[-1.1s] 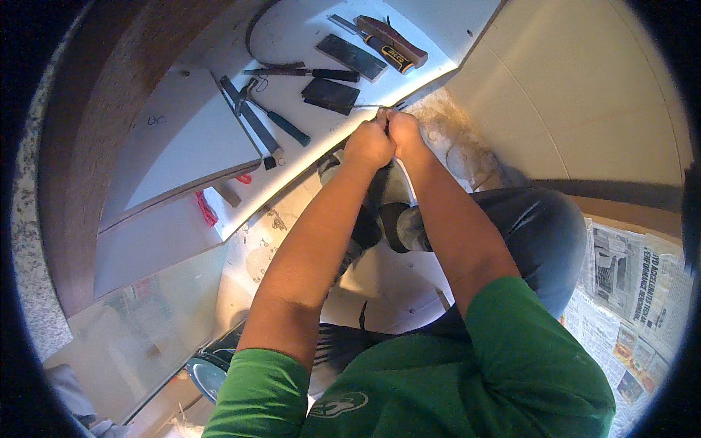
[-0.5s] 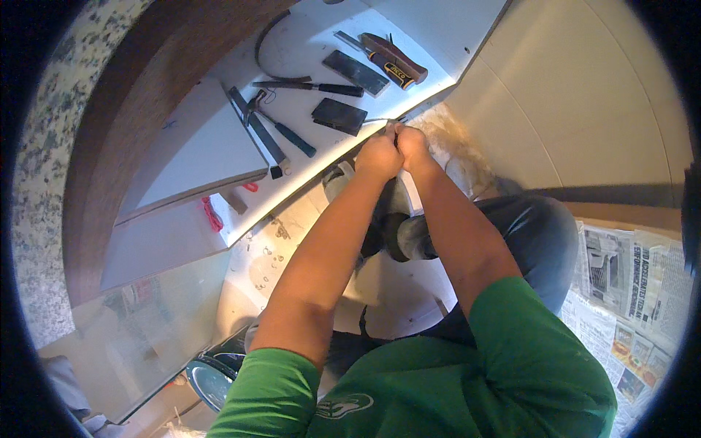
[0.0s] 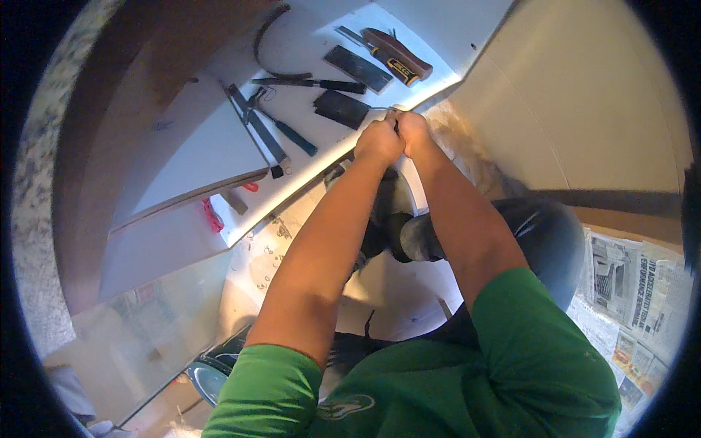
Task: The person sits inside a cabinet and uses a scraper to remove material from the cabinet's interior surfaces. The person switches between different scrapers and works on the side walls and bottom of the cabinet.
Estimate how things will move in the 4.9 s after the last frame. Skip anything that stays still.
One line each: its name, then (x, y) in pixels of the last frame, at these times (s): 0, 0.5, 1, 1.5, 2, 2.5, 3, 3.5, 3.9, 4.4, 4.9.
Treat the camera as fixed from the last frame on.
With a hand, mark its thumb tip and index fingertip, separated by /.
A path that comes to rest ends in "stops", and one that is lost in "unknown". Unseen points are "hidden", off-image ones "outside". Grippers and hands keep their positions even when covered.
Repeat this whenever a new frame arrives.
flat metal scraper blade: (409, 175) (420, 138) (490, 141) (484, 144) (484, 139) (484, 137) (482, 137) (481, 137) (476, 134) (454, 167) (457, 162)
black folded sandpaper piece: (341, 108) (341, 108) (341, 108) (341, 108) (311, 113) (307, 108) stops
left hand: (399, 129)/(390, 114) (360, 165)/(342, 139) (396, 171)/(381, 132) (382, 142)/(382, 118) (344, 142)/(340, 116) (348, 160)/(333, 145) (360, 190)/(343, 173) (343, 201)/(310, 173) (299, 226)/(261, 214) (362, 205)/(360, 211) (421, 148)/(419, 158)
right hand: (396, 109)/(389, 113) (409, 117)/(416, 131) (476, 101)/(471, 118) (465, 92)/(455, 115) (468, 85)/(459, 107) (469, 86)/(459, 107) (463, 91)/(452, 108) (464, 92)/(458, 112) (457, 91)/(465, 108) (431, 145)/(415, 139) (434, 158)/(424, 154)

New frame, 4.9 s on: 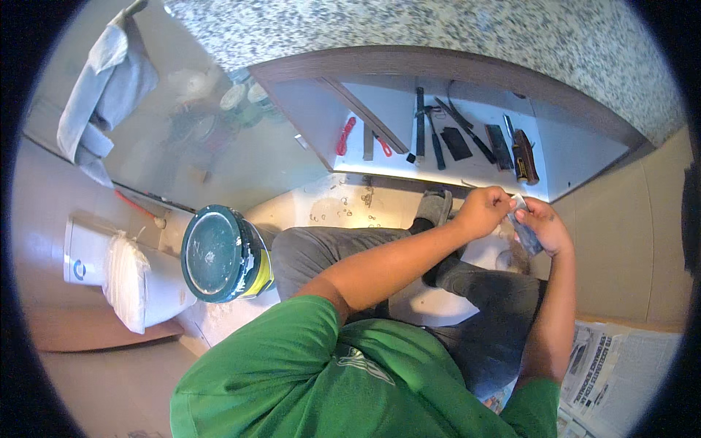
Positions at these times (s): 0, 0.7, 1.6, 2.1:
left hand: (512, 203)/(506, 210) (300, 87)/(253, 75) (321, 128)/(294, 116) (323, 133)/(310, 123)
right hand: (515, 212)/(510, 210) (527, 213)/(526, 215) (521, 209)/(518, 210) unknown

